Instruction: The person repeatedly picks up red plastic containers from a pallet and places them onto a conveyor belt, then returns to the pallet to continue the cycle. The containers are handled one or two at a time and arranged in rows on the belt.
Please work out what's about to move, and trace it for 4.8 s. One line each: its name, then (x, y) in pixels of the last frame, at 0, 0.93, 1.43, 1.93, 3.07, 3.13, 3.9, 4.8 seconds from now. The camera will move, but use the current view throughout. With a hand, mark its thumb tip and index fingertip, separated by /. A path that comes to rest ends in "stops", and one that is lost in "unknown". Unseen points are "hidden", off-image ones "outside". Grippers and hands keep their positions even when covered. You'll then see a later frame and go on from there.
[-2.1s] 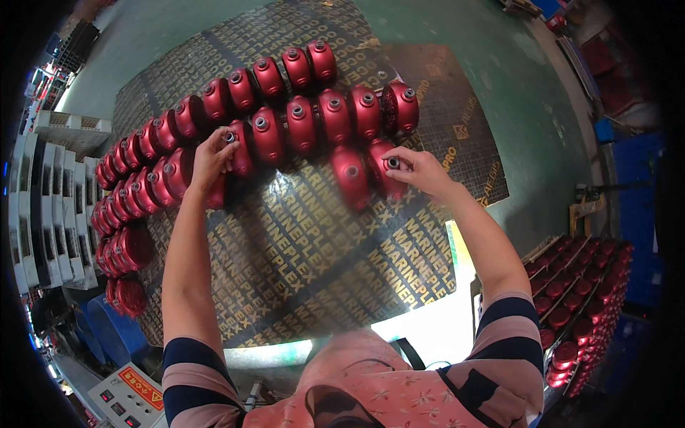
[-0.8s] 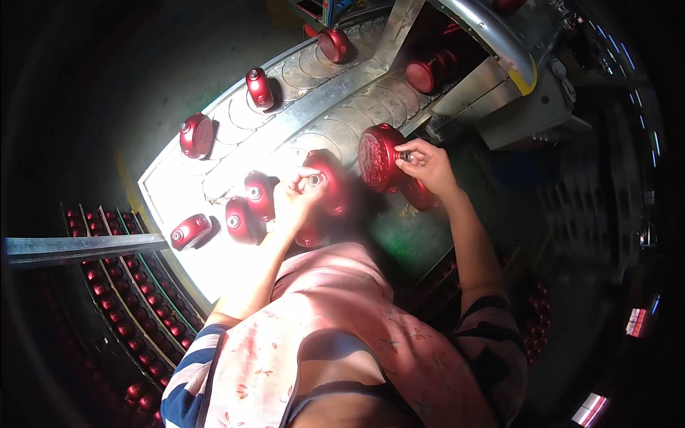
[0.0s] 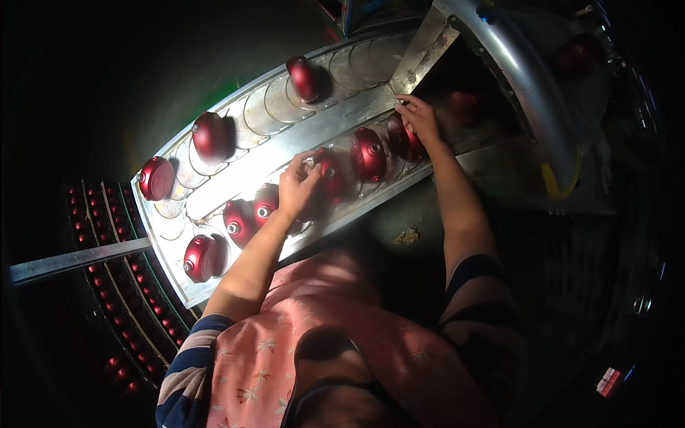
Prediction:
red plastic container: (326, 177) (362, 159) (362, 159) hidden hidden hidden hidden hidden
red plastic container: (303, 205) (323, 171) (323, 171) hidden hidden hidden hidden hidden
red plastic container: (268, 208) (288, 173) (313, 152) hidden hidden hidden hidden hidden
red plastic container: (239, 223) (258, 206) (273, 122) hidden hidden hidden hidden hidden
red plastic container: (426, 425) (426, 425) (426, 425) (426, 425) (388, 409) (379, 408) (376, 322) (391, 153)
red plastic container: (435, 425) (435, 425) (435, 425) (435, 425) (407, 411) (398, 410) (355, 313) (367, 141)
red plastic container: (445, 422) (445, 422) (445, 422) (445, 422) (429, 411) (427, 411) (274, 335) (168, 226)
red plastic container: (454, 417) (454, 417) (454, 417) (454, 417) (439, 404) (436, 404) (254, 325) hidden
left hand: (318, 170)/(314, 154) (234, 217)/(235, 207) (293, 177)/(300, 170) (436, 360)/(454, 361) (421, 395)/(426, 397) (413, 394)/(418, 396) (279, 312)/(284, 299) (156, 231)/(158, 222)
right hand: (397, 108)/(396, 98) (270, 177)/(276, 172) (368, 243)/(384, 237) (407, 401)/(411, 410) (398, 402)/(402, 405) (385, 403)/(390, 405) (379, 302)/(380, 293) (376, 124)/(374, 118)

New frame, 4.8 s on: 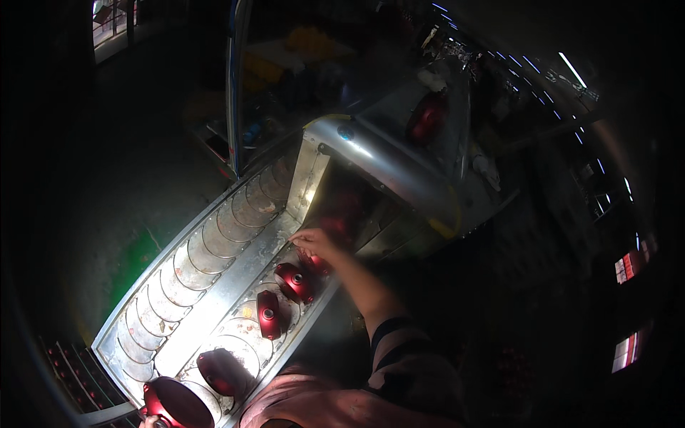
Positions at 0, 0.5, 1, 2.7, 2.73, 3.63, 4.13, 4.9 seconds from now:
red plastic container: (318, 257) (317, 234) hidden hidden hidden hidden hidden hidden
red plastic container: (179, 404) (173, 380) (181, 373) hidden hidden hidden hidden hidden
red plastic container: (223, 371) (223, 371) (255, 321) hidden hidden hidden hidden hidden
red plastic container: (524, 372) (524, 372) (524, 372) (524, 372) (524, 372) (522, 367) (492, 398) (338, 368)
red plastic container: (527, 364) (527, 364) (527, 364) (527, 364) (527, 364) (533, 354) (498, 381) (326, 397)
red plastic container: (519, 352) (519, 352) (519, 352) (519, 352) (519, 352) (507, 342) (473, 366) (267, 412)
red plastic container: (520, 340) (520, 340) (520, 340) (520, 340) (520, 340) (514, 332) (490, 368) (270, 388)
left hand: (162, 416)/(156, 407) (157, 391)/(146, 378) (178, 391)/(160, 375) (445, 336)/(447, 328) (457, 336)/(459, 329) (501, 327)/(500, 325) (459, 372)/(463, 369) (260, 386)/(260, 378)
right hand: (294, 241)/(289, 236) (265, 357)/(255, 329) (252, 336)/(252, 311) (473, 394)/(482, 393) (480, 391)/(489, 391) (507, 357)/(508, 357) (470, 388)/(473, 384) (289, 350)/(280, 344)

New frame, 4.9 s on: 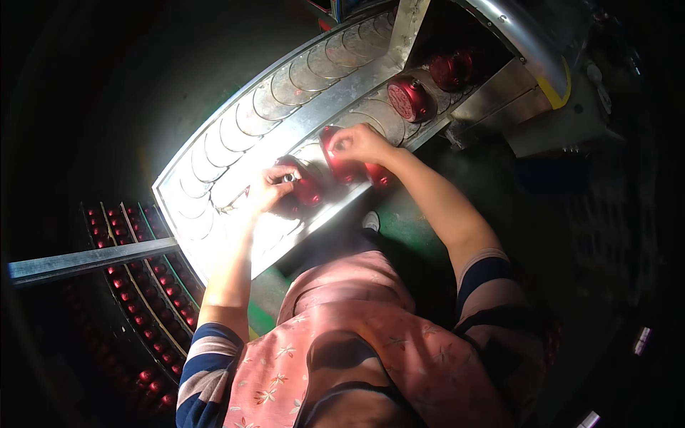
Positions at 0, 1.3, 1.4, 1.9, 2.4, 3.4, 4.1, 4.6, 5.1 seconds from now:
red plastic container: (377, 171) (458, 106) hidden hidden hidden hidden hidden hidden hidden
red plastic container: (339, 153) (547, 218) (547, 218) hidden hidden hidden hidden hidden hidden
red plastic container: (280, 203) (344, 175) (344, 175) hidden hidden hidden hidden hidden hidden
red plastic container: (299, 182) (390, 142) (390, 142) hidden hidden hidden hidden hidden hidden
red plastic container: (436, 427) (436, 427) (436, 427) (436, 427) outside (439, 398) (389, 212) (360, 175) (420, 98)
red plastic container: outside outside outside outside outside (452, 382) (377, 149) (344, 141) (372, 121)
red plastic container: (462, 419) (462, 419) (462, 419) (462, 419) (459, 414) (491, 347) (295, 232) (291, 200) (314, 155)
red plastic container: (452, 427) (452, 427) (452, 427) (452, 427) (449, 424) (478, 351) (319, 188) (312, 168) (340, 145)
left hand: (293, 190)/(298, 181) (412, 184)/(421, 186) (466, 248)/(469, 249) (496, 380)/(494, 381) (454, 421)/(454, 424) (475, 356)/(480, 355) (312, 202)/(312, 192) (311, 166)/(311, 159) (307, 134)/(301, 121)
right hand: (339, 158)/(334, 151) (475, 371)/(485, 372) (461, 401)/(467, 405) (431, 424)/outside (434, 427)/outside (440, 385)/(444, 387) (381, 167)/(388, 159) (340, 137)/(346, 129) (427, 67)/(432, 61)

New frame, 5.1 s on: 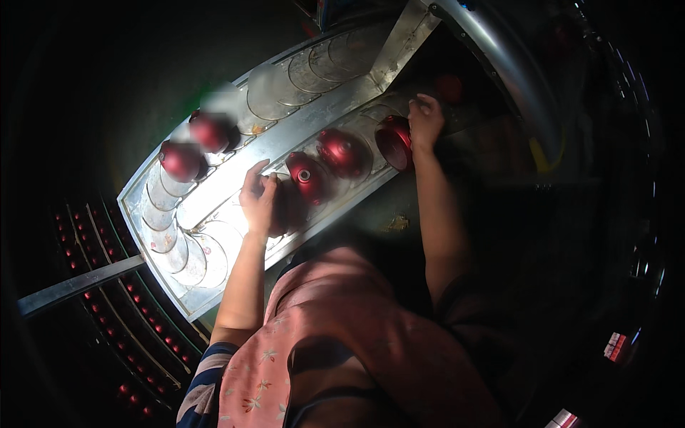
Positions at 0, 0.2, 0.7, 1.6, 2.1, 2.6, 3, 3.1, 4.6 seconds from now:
red plastic container: (397, 142) (377, 132) (413, 126) hidden hidden hidden hidden hidden hidden
red plastic container: (281, 205) (285, 206) (302, 167) hidden hidden hidden hidden hidden hidden
red plastic container: hidden hidden hidden outside outside outside (430, 399) (437, 395) (430, 337)
red plastic container: outside outside outside outside outside outside (443, 388) (448, 385) (417, 303)
red plastic container: (513, 331) (513, 331) (513, 331) (513, 331) (513, 331) (513, 331) (513, 331) (513, 331) (316, 328)
red plastic container: (517, 355) (517, 355) (517, 355) (517, 355) (517, 355) (524, 343) (525, 325) (527, 327) (297, 358)
left hand: (274, 180)/(268, 165) (282, 191)/(276, 178) (293, 168)/(290, 152) (432, 355)/(434, 351) (444, 358)/(445, 354) (514, 328)/(521, 327) (522, 328)/(523, 328) (524, 328)/(525, 328) (306, 339)/(303, 332)
right hand: (410, 103)/(416, 97) (388, 94)/(394, 89) (431, 228)/(447, 221) outside outside outside (422, 396)/(423, 397) (427, 392)/(428, 393) (417, 297)/(424, 287)

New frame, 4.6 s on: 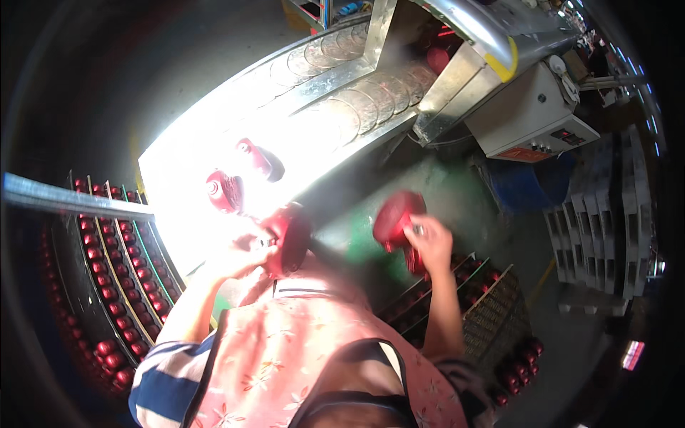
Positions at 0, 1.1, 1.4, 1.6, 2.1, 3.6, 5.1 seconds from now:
red plastic container: (417, 257) (368, 65) (368, 65) (368, 65) hidden hidden hidden
red plastic container: (398, 218) (340, 77) (340, 77) (340, 77) hidden hidden hidden
red plastic container: (285, 240) (242, 178) (259, 164) (259, 155) hidden hidden hidden
red plastic container: (253, 251) (224, 202) (235, 185) (225, 168) hidden hidden hidden
red plastic container: hidden hidden hidden hidden hidden (509, 352) (329, 189)
red plastic container: hidden hidden hidden hidden hidden (521, 339) (288, 153)
red plastic container: hidden hidden hidden hidden hidden (533, 328) (237, 174)
left hand: (274, 253)/(271, 243) (237, 180)/(231, 177) (254, 166)/(248, 158) (214, 151)/(213, 145) (356, 125)/(355, 120) (531, 331)/(533, 334) (238, 187)/(232, 180)
right hand: (405, 232)/(411, 221) (382, 62)/(385, 52) (415, 132)/(419, 120) (429, 204)/(436, 194) (476, 295)/(480, 293) (523, 340)/(524, 343) (292, 163)/(292, 154)

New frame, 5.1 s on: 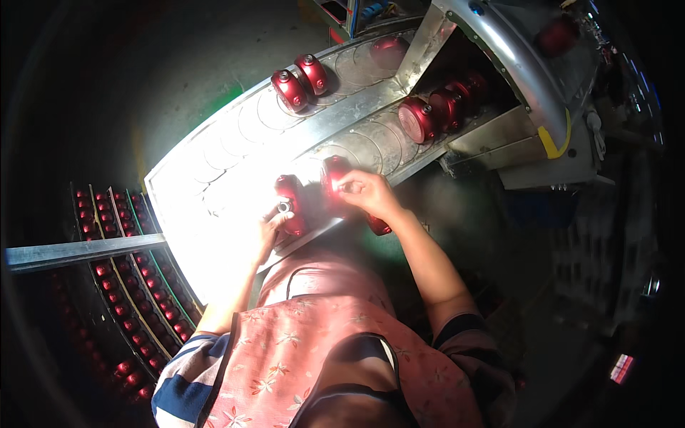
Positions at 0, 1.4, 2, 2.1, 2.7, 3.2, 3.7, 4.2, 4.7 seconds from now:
red plastic container: (378, 220) (428, 98) hidden hidden hidden hidden hidden hidden hidden
red plastic container: (337, 182) (407, 111) hidden hidden hidden hidden hidden hidden hidden
red plastic container: (290, 204) (380, 124) hidden hidden hidden hidden hidden hidden hidden
red plastic container: (274, 232) (355, 144) hidden hidden hidden hidden hidden hidden hidden
red plastic container: hidden hidden (147, 359) (147, 359) (144, 355) (159, 347) (180, 336) (374, 256) (381, 163)
red plastic container: hidden hidden (156, 368) (156, 368) (154, 364) (158, 366) (188, 349) (337, 232) (348, 152)
red plastic container: hidden hidden (169, 383) (169, 383) (172, 389) (181, 397) (190, 403) (255, 298) (303, 212)
red plastic container: hidden hidden (160, 382) (160, 382) (160, 382) (164, 383) (174, 378) (267, 258) (313, 173)
left hand: (292, 217)/(281, 205) (350, 156)/(345, 138) (221, 331)/(215, 327) (192, 365)/(187, 365) (158, 382)/(155, 384) (161, 386)/(158, 385) (179, 385)/(172, 383) (258, 262)/(252, 254) (318, 178)/(315, 170)
right hand: (345, 196)/(344, 187) (446, 149)/(452, 137) (304, 263)/(294, 248) (250, 292)/(234, 279) (143, 362)/(139, 363) (157, 375)/(155, 374) (196, 351)/(189, 350) (339, 230)/(336, 220) (347, 154)/(343, 148)

